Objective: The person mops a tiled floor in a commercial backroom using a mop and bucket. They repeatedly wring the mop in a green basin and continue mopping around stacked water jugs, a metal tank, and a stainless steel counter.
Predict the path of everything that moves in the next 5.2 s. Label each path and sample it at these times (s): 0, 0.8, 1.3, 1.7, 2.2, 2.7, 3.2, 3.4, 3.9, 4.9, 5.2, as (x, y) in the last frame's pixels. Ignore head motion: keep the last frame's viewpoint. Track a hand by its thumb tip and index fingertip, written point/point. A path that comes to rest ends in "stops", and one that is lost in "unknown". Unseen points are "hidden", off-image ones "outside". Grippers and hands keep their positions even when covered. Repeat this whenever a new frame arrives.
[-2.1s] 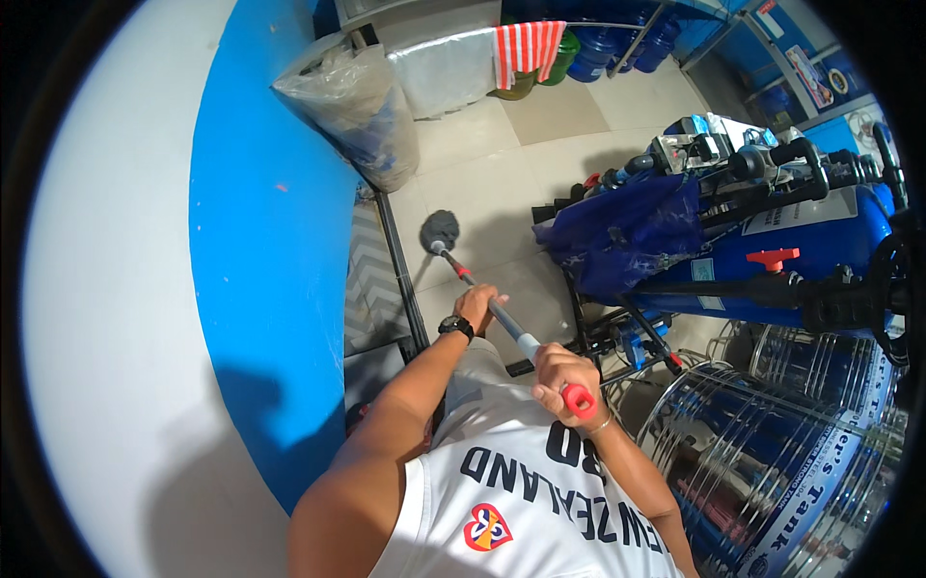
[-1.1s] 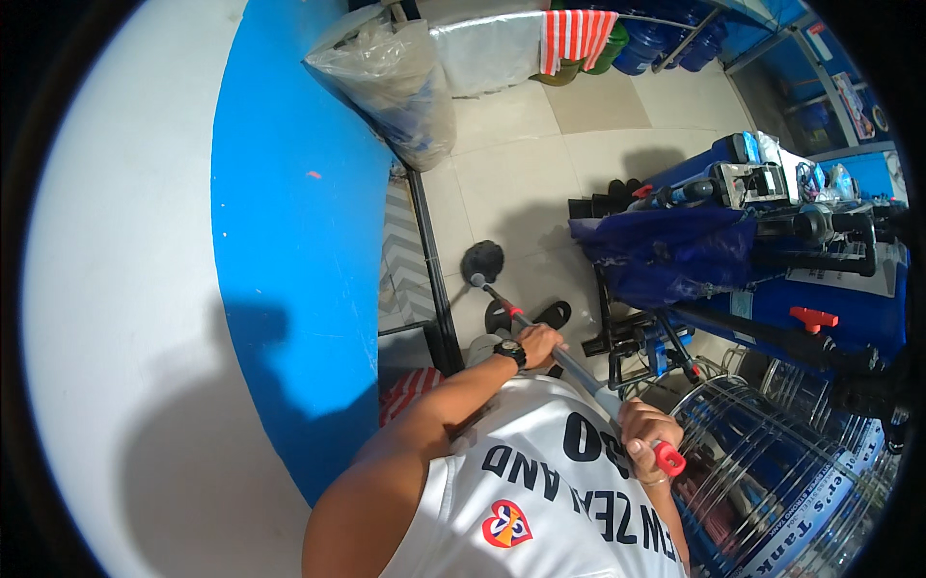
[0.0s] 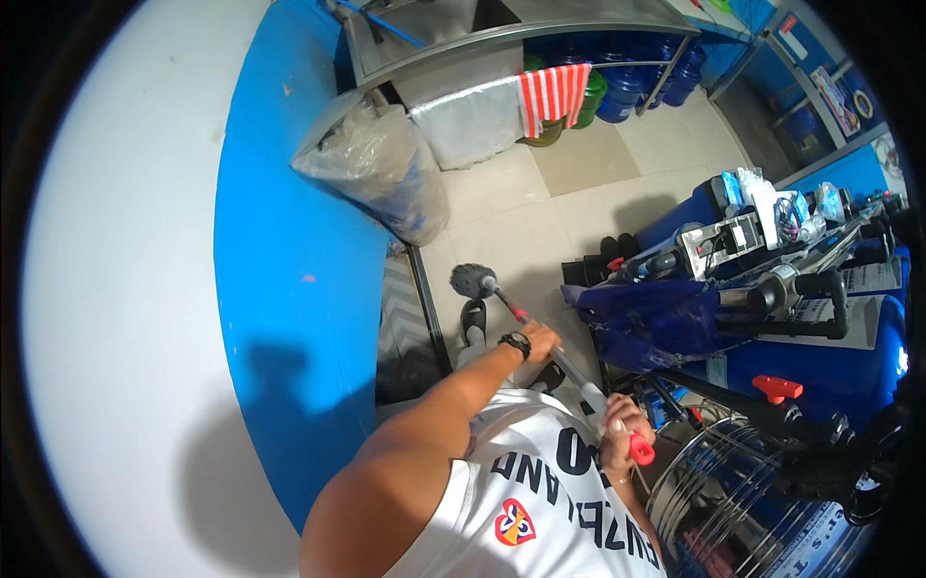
mop with gray and red handle: (524, 318) (531, 239) (515, 177) (509, 135) (590, 136) (585, 131) (622, 135) (661, 115) (723, 115) (713, 107) (729, 86)
left hand: (546, 357)/(551, 350) (559, 322)/(562, 312) (539, 246)/(533, 242) (520, 196)/(521, 188) (590, 214)/(594, 211) (548, 202)/(555, 208) (586, 185)/(595, 190) (627, 150)/(647, 151) (577, 113)/(572, 112) (654, 54)/(655, 53) (655, 53)/(653, 52)
right hand: (614, 424)/(616, 432) (568, 362)/(562, 377) (557, 259)/(558, 270) (539, 176)/(545, 184) (620, 148)/(614, 155) (534, 123)/(543, 132) (570, 142)/(592, 167) (616, 117)/(631, 143) (688, 134)/(692, 139) (686, 125)/(696, 137) (713, 106)/(719, 116)

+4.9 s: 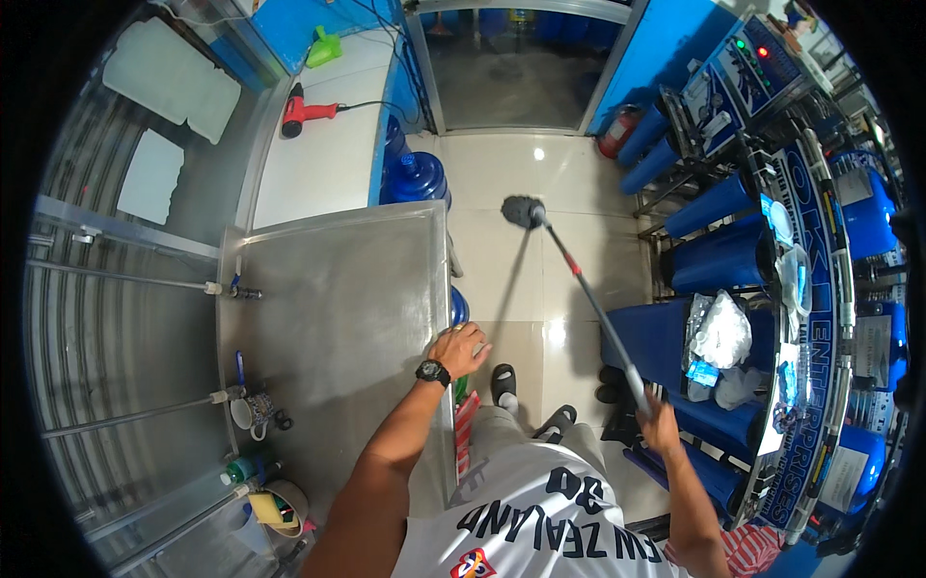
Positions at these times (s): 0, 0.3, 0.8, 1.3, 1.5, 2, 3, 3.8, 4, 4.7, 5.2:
mop with gray and red handle: (577, 273) (536, 193) (536, 253) (573, 391) (562, 364) (508, 219) (572, 435) (560, 222) (573, 208) (589, 421) (603, 384)
left hand: (486, 347)/(481, 341) (486, 346)/(478, 343) (479, 340)/(473, 338) (481, 332)/(473, 331) stops
right hand: (642, 414)/(648, 392) (583, 280)/(589, 268) (588, 381)/(593, 367) (635, 537)/(641, 524) (622, 514)/(629, 501) (537, 292)/(541, 300) outside/(624, 577) (548, 301)/(548, 303) (583, 274)/(577, 274) (597, 571)/(601, 571) (600, 539)/(599, 543)

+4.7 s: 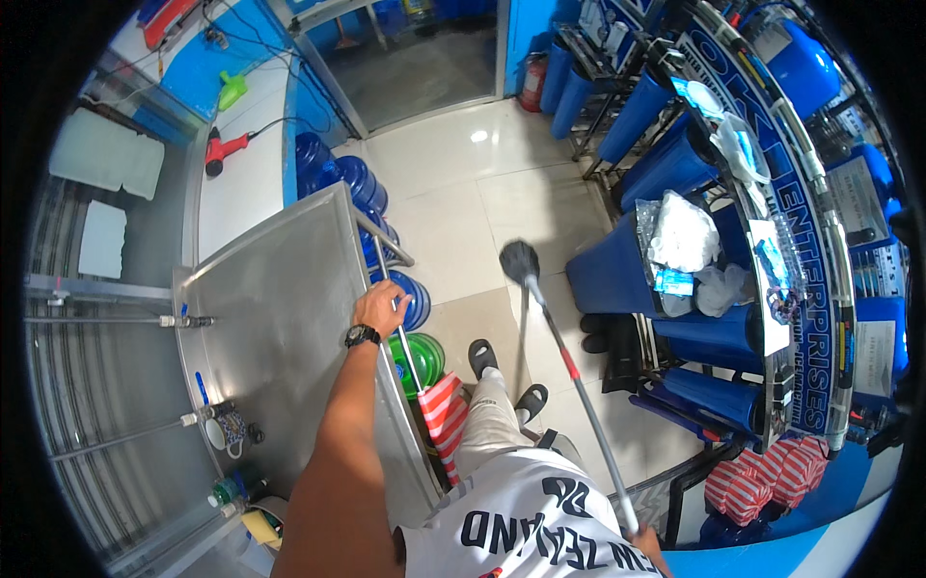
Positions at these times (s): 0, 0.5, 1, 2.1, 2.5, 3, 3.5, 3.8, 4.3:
mop with gray and red handle: (573, 371) (570, 326) (517, 154) (579, 379) (562, 203) (576, 241) (590, 425) (595, 392) (582, 276)
right hand: (625, 532)/(630, 531) (614, 496)/(614, 500) (539, 222)/(537, 229) (609, 552)/(609, 546) (561, 303)/(562, 313) (597, 379)/(598, 382) outside (614, 555)/(616, 558) (594, 415)/(595, 422)

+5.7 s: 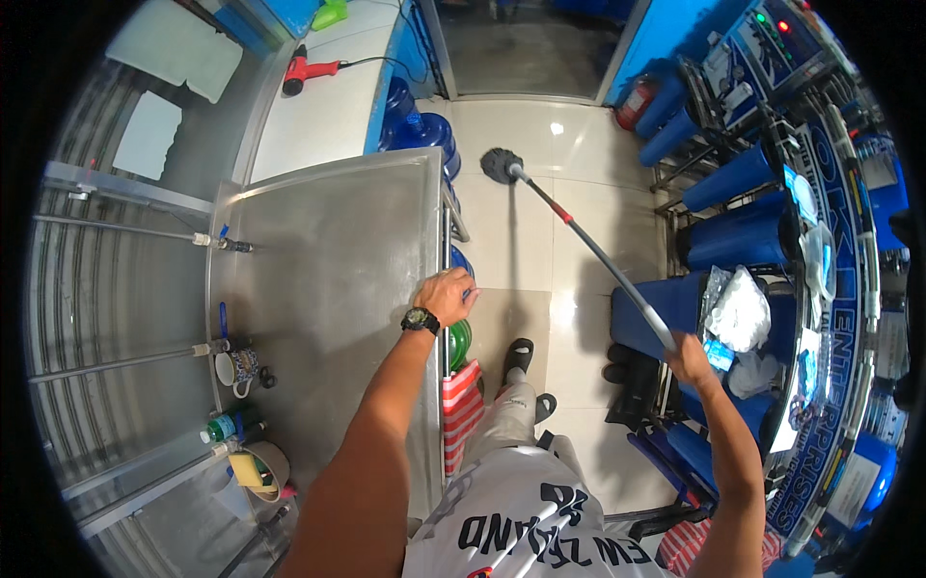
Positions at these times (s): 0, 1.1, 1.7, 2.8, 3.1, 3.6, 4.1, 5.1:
mop with gray and red handle: (569, 220) (561, 341) (594, 489) (523, 324) (546, 410) (596, 515) (599, 537) (634, 469)
left hand: (476, 291)/(469, 289) (532, 386)/(537, 358) (601, 536)/(601, 531) (546, 415)/(558, 394) (559, 466)/(565, 458) (594, 525)/(592, 520) (572, 562)/(572, 557) (593, 509)/(591, 492)
right hand: (667, 352)/(670, 339) (601, 476)/(607, 467) outside (557, 446)/(561, 437) (582, 536)/(586, 526) outside outside outside/(589, 573)

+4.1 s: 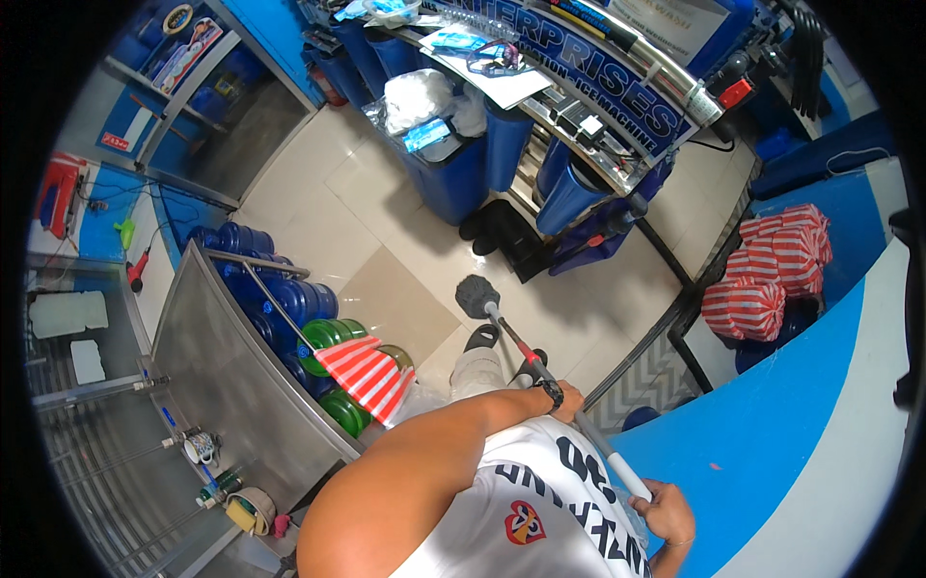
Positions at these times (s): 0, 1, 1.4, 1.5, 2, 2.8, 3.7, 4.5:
mop with gray and red handle: (534, 361) (463, 272) (549, 365) (561, 385) (604, 388) (674, 359) (669, 379) (690, 346)
left hand: (565, 413)/(567, 408) (509, 344)/(492, 333) (548, 451)/(556, 442) (542, 472)/(550, 462) (543, 439)/(547, 437) (612, 410)/(624, 408) (604, 434)/(603, 436) (629, 377)/(641, 369)
right hand: (632, 501)/(637, 487) (533, 406)/(536, 401) (592, 531)/(598, 519) (573, 554)/(581, 547) (542, 524)/(539, 520) (626, 478)/(622, 476) (650, 496)/(641, 487) (639, 420)/(635, 415)

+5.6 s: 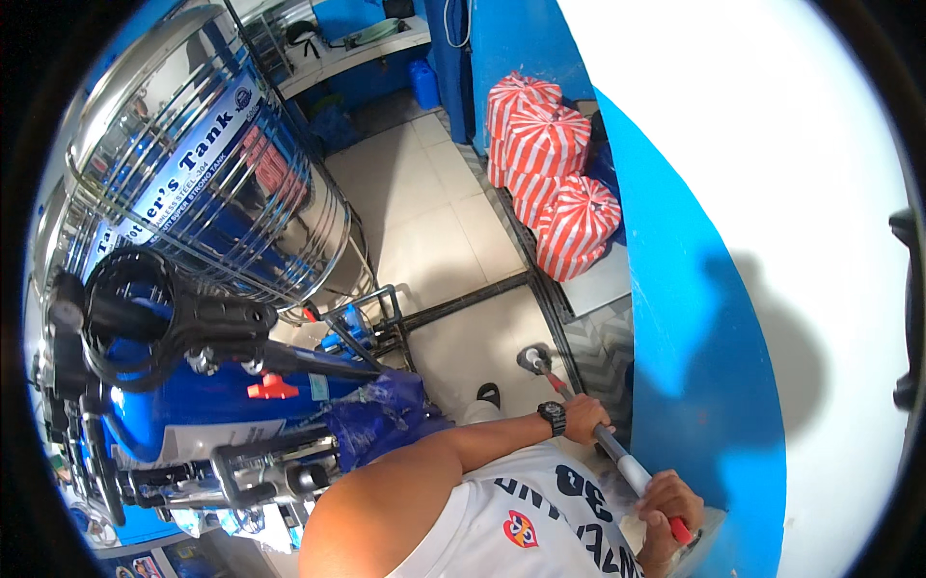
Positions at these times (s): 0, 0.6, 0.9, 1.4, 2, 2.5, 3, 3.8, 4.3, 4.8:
mop with gray and red handle: (561, 389) (499, 254) (491, 228) (452, 140) (407, 93) (408, 98) (402, 80) (378, 46) (377, 55) (371, 47)
left hand: (603, 433)/(591, 432) (557, 318)/(551, 311) (530, 297)/(536, 283) (409, 286)/(403, 296) (396, 243)/(395, 246) (388, 192)/(385, 198) (393, 189)/(389, 197) (426, 67)/(415, 63) (415, 59)/(407, 58) (406, 53)/(402, 59)
right hand: (647, 511)/(652, 518) (574, 341)/(579, 353) (546, 300)/(553, 307) (495, 181)/(499, 184) (427, 110)/(432, 111) (453, 113)/(457, 115) (437, 94)/(438, 95) (408, 35)/(412, 36) (395, 23)/(400, 24) (374, 14)/(379, 15)

